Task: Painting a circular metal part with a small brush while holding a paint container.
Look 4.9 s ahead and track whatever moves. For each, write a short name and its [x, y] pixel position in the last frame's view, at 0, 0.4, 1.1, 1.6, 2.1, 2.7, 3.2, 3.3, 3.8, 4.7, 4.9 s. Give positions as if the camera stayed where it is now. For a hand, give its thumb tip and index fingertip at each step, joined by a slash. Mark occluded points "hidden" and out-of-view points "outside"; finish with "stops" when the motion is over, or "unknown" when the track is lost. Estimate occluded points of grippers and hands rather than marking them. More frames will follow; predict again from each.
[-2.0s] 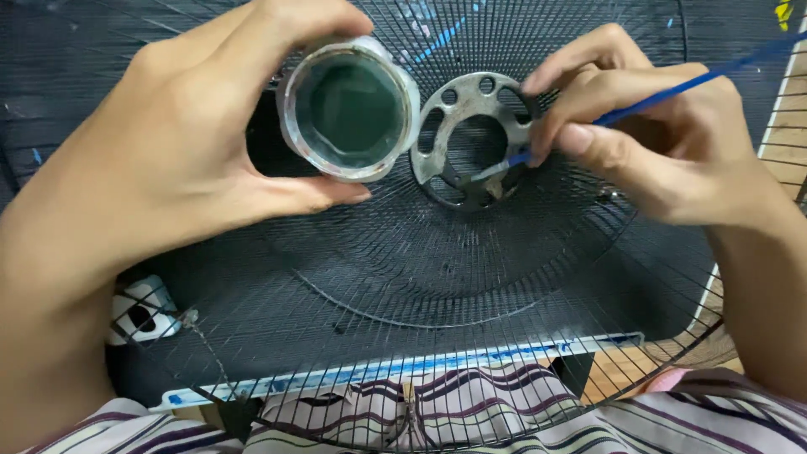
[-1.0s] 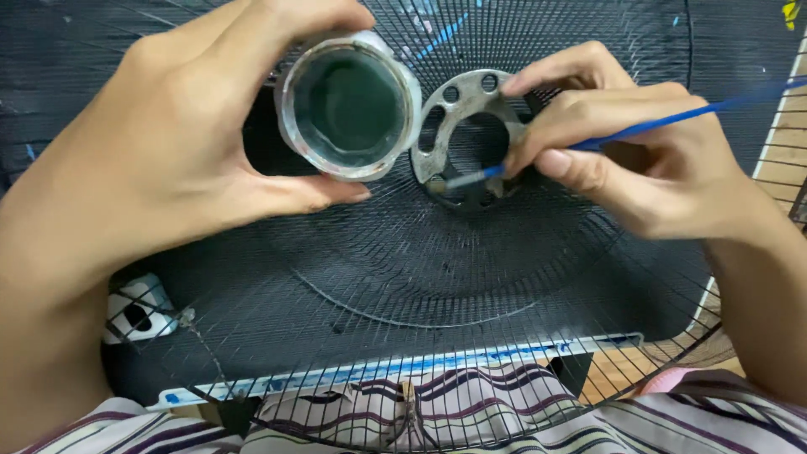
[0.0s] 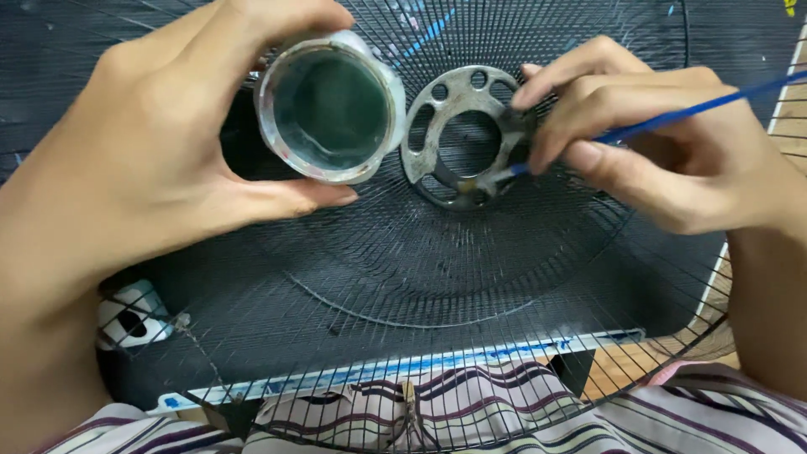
blue-handled paintbrush: [633, 130] [649, 112] [676, 118] [677, 115] [671, 109] [681, 108] [673, 117] [672, 110] [674, 111] [650, 122] [632, 138]
right hand: [576, 150]/[548, 169] [584, 134]/[558, 153] [574, 167]/[550, 189] [584, 153]/[568, 176] [593, 140]/[577, 164] [598, 141]/[587, 167] [587, 146]/[563, 167] [589, 138]/[563, 159] [589, 142]/[566, 166] [571, 145]/[539, 164] [560, 152]/[526, 164]

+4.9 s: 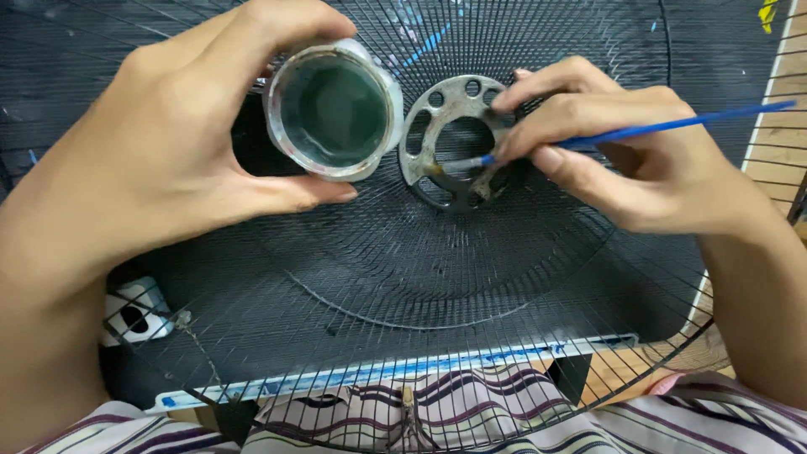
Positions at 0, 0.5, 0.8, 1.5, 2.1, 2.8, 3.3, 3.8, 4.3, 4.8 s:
small translucent jar of dark green liquid: [334, 110] [332, 110] [329, 112] [333, 110] [333, 110] [336, 110] [333, 109] [333, 110] [335, 111] [367, 173]
blue-handled paintbrush: [612, 136] [636, 121] [646, 111] [648, 112] [622, 134] [626, 132] [635, 124] [662, 111] [697, 70] [572, 266]
left hand: [348, 199]/[338, 36] [346, 197]/[337, 38] [347, 202]/[339, 38] [349, 199]/[339, 37] [345, 201]/[338, 37] [347, 199]/[338, 35] [345, 197]/[338, 36] [345, 199]/[339, 37] [345, 198]/[341, 41] [367, 212]/[389, 92]
right hand: [545, 150]/[514, 162] [554, 146]/[526, 167] [555, 146]/[530, 170] [563, 140]/[539, 168] [552, 153]/[526, 173] [554, 151]/[528, 174] [564, 145]/[541, 170] [599, 124]/[576, 146] [661, 61]/[635, 84] [477, 225]/[449, 207]

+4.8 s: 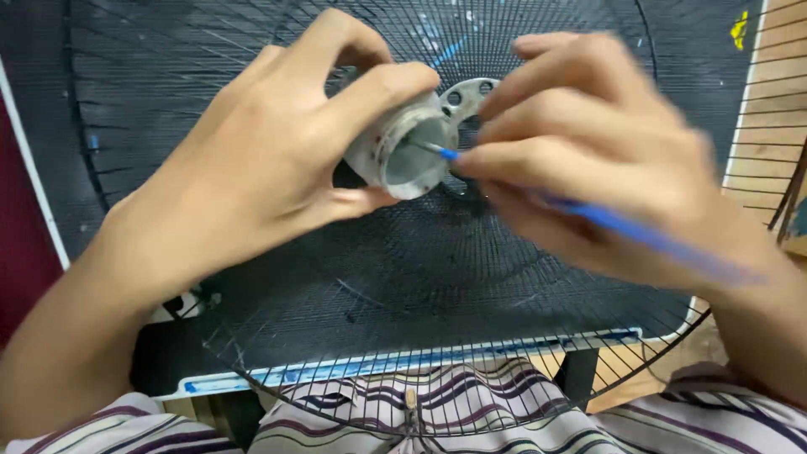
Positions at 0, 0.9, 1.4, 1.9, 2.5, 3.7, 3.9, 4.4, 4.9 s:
small translucent jar of dark green liquid: [401, 146] [376, 104] stops
blue-handled paintbrush: [580, 209] [656, 71] [670, 91] [676, 83] [675, 73] [662, 50] [659, 62] [655, 47] [661, 63]
left hand: [397, 186]/[424, 74] [371, 183]/[391, 42] [377, 183]/[386, 46] stops
right hand: [498, 180]/[474, 167] [629, 70]/[617, 83] [605, 114]/[597, 130] [613, 111]/[602, 121] [630, 85]/[620, 91] [638, 46]/[622, 61] [634, 52]/[624, 68] [636, 44]/[616, 54] [631, 56]/[618, 68]

